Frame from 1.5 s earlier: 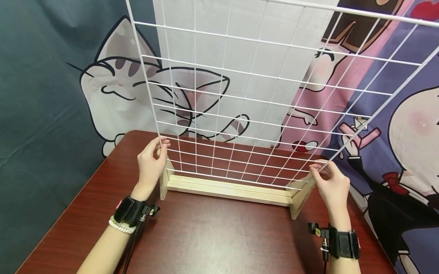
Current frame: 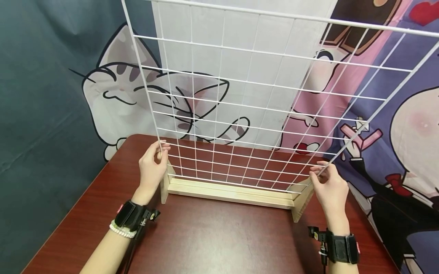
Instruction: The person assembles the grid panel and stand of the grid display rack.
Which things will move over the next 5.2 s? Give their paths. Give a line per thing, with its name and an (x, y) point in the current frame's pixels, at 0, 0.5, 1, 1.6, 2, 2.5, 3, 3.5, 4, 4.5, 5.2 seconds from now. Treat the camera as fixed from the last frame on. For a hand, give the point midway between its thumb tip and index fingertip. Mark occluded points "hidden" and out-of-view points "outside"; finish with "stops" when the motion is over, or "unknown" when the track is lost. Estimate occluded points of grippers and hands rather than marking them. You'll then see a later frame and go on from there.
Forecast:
white wire grid panel: (245, 118) (245, 119) (244, 121) (244, 124) (244, 125) (245, 127) (244, 130) (244, 131) (244, 132) (244, 133) (243, 136)

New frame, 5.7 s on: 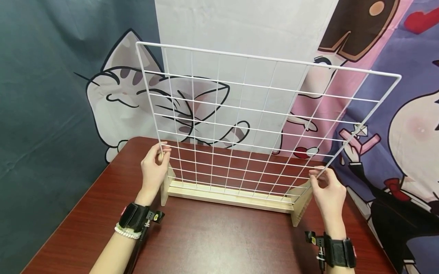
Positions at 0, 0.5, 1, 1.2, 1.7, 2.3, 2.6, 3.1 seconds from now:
left hand: (166, 147) (165, 146) (163, 144) (164, 144) (166, 141) (169, 136) (170, 136) unknown
right hand: (315, 172) (317, 168) (320, 168) (321, 168) (318, 166) (318, 165) (317, 162) unknown

